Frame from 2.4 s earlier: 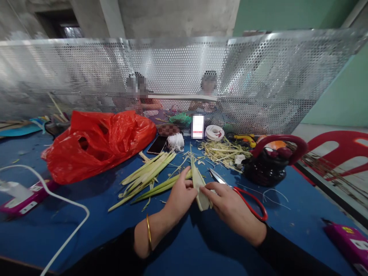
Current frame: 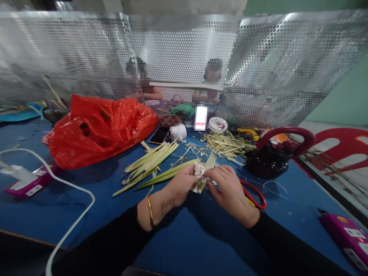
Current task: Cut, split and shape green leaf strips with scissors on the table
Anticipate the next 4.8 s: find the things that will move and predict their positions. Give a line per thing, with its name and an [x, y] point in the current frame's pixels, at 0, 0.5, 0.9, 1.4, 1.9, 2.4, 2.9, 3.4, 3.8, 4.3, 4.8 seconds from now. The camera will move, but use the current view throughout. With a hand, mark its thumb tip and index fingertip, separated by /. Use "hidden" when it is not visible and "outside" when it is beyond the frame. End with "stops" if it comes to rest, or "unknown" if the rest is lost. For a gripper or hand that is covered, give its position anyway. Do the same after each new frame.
wide pale green leaf: [206, 170] [207, 168] [208, 165] [217, 189] [204, 160] [201, 166] [197, 173] [195, 168] [192, 162] [197, 165] [196, 165]
scissors with red and yellow handles: [237, 181] [237, 181] [237, 181] [237, 181] [237, 181] [237, 181] [229, 178] [230, 177] [230, 171] [227, 181] [227, 184]
crumpled white tissue: [200, 170] [194, 182] [206, 171] [222, 158] [228, 158] stops
left hand: [204, 184]/[211, 169] [200, 167]/[206, 165] [214, 180]/[211, 164] [209, 197]/[222, 178] [206, 171]/[197, 148] [203, 169]/[207, 159] [202, 174]/[203, 179] [207, 174]/[205, 172] [200, 162]/[198, 168] [206, 167]/[204, 175] [204, 169]/[204, 179]
right hand: [207, 180]/[202, 178] [198, 193]/[194, 189] [209, 178]/[209, 177] [224, 162]/[224, 163] [210, 173]/[211, 177] [216, 174]/[217, 180] [233, 184]/[232, 180] [243, 193]/[233, 175] [227, 188]/[223, 170] [221, 200]/[220, 182] [218, 194]/[217, 192]

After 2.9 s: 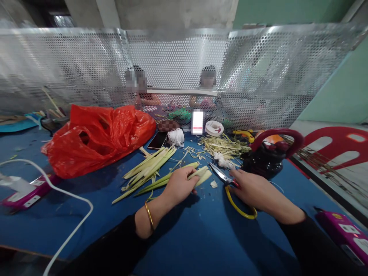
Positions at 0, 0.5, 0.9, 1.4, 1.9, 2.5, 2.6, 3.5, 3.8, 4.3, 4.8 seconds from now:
wide pale green leaf: [195, 176] [193, 172] [190, 166] [195, 168] [195, 168] [192, 172] [193, 172] [212, 167] [202, 179] [207, 176] [213, 180]
scissors with red and yellow handles: [227, 180] [228, 179] [227, 173] [225, 183] [224, 186] [228, 172] stops
left hand: [200, 178]/[201, 182] [205, 177]/[203, 175] [198, 165]/[197, 171] [204, 170]/[203, 178] [202, 173]/[203, 182] [197, 166]/[199, 177] [198, 168]/[200, 177] [210, 181]/[207, 185] [219, 184]/[216, 189] [211, 191]/[209, 181] [213, 196]/[214, 187]
right hand: [231, 186]/[231, 183] [242, 194]/[231, 177] [225, 190]/[221, 172] [219, 203]/[218, 184] [217, 197]/[216, 194] [228, 182]/[228, 171] [229, 182]/[228, 171] [225, 175]/[227, 179] [215, 187]/[217, 194] [219, 183]/[219, 192] [220, 186]/[220, 191]

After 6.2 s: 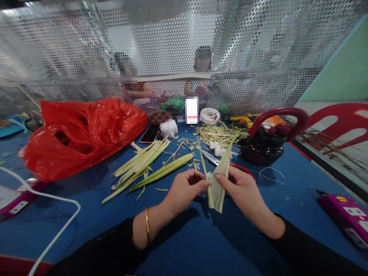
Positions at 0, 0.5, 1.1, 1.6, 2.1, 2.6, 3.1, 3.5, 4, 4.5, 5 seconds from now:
wide pale green leaf: [219, 179] [215, 177] [216, 177] [218, 176] [222, 169] [234, 160] [224, 169] [223, 166] stops
thin pale green leaf strip: [205, 169] [207, 171] [205, 170] [207, 170] [199, 168] [190, 163] [194, 164] [200, 164] [208, 182] [200, 175] [185, 178]
left hand: [213, 182]/[206, 184] [212, 189]/[207, 191] [210, 183]/[206, 186] [217, 188]/[208, 187] [211, 182]/[206, 186] [202, 169]/[199, 175] [205, 173]/[203, 177] [204, 174]/[201, 184] [204, 180]/[205, 186] [199, 175]/[199, 183] [192, 167]/[192, 167]
right hand: [216, 175]/[215, 178] [209, 183]/[208, 183] [210, 182]/[208, 184] [211, 179]/[211, 182] [216, 175]/[215, 178] [226, 165]/[224, 166] [228, 162]/[228, 156] [211, 181]/[214, 190] [215, 181]/[216, 187] [232, 171]/[232, 171] [248, 175]/[237, 156]

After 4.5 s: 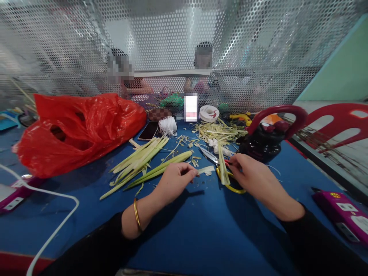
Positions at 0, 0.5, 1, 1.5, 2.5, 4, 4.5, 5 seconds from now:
scissors with red and yellow handles: [219, 160] [223, 160] [248, 154] [232, 155] [214, 173] [212, 175] [226, 165] [224, 165]
thin pale green leaf strip: [199, 172] [184, 174] [184, 169] [191, 160] [189, 160] [191, 165] [194, 166] [202, 173]
left hand: [198, 172]/[198, 179] [191, 163]/[191, 163] [184, 155]/[183, 159] [184, 158]/[186, 161] [194, 166]/[197, 168] [198, 173]/[202, 174] [195, 166]/[195, 170] [197, 167]/[197, 159]
right hand: [231, 168]/[231, 168] [246, 172]/[235, 153] [256, 162]/[256, 150] [234, 170]/[233, 154] [224, 183]/[214, 166] [223, 184]/[214, 169] [232, 173]/[234, 167] [219, 180]/[216, 183]

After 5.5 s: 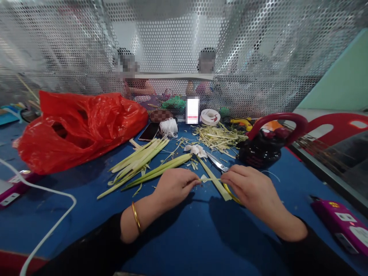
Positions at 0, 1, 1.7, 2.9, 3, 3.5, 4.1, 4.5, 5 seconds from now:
wide pale green leaf: [214, 179] [223, 174] [194, 178] [202, 174] [203, 173] [203, 172] [202, 170] [199, 167] [199, 168]
thin pale green leaf strip: [202, 179] [184, 172] [185, 170] [185, 161] [185, 160] [186, 164] stops
left hand: [202, 182]/[202, 186] [194, 171]/[191, 164] [198, 168]/[195, 177] [204, 183]/[202, 185] [202, 183]/[202, 183] [201, 178]/[202, 176] [200, 175]/[199, 173] [210, 193]/[208, 188] [211, 194]/[209, 191]
right hand: [223, 179]/[222, 184] [224, 173]/[229, 181] [204, 195]/[209, 193] [211, 184]/[214, 190] [211, 182]/[215, 188] [212, 181]/[213, 186] [211, 185]/[213, 185] [207, 187]/[209, 186] [205, 191]/[212, 198]

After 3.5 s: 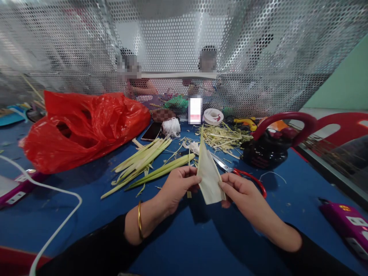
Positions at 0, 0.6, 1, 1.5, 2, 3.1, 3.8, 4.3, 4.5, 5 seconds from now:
wide pale green leaf: [208, 172] [207, 171] [204, 168] [203, 168] [204, 172] [208, 181] [207, 189] [205, 186] [206, 188] [207, 203]
thin pale green leaf strip: hidden hidden hidden hidden hidden [215, 195] [216, 203] [222, 203] [213, 203] [216, 214]
left hand: [205, 179]/[206, 177] [204, 175]/[203, 173] [215, 194]/[212, 189] [216, 195]/[213, 192] [217, 199]/[215, 193] [219, 193]/[214, 195] [215, 188]/[209, 192] [213, 185]/[207, 190] [215, 188]/[208, 193] [218, 187]/[210, 192]
right hand: [216, 182]/[218, 187] [216, 186]/[218, 186] [211, 188]/[213, 187] [209, 192]/[216, 200] [213, 186]/[218, 197] [213, 186]/[218, 200] [212, 194]/[217, 202] [216, 193]/[223, 203] [214, 187]/[217, 199] [210, 186]/[217, 199]

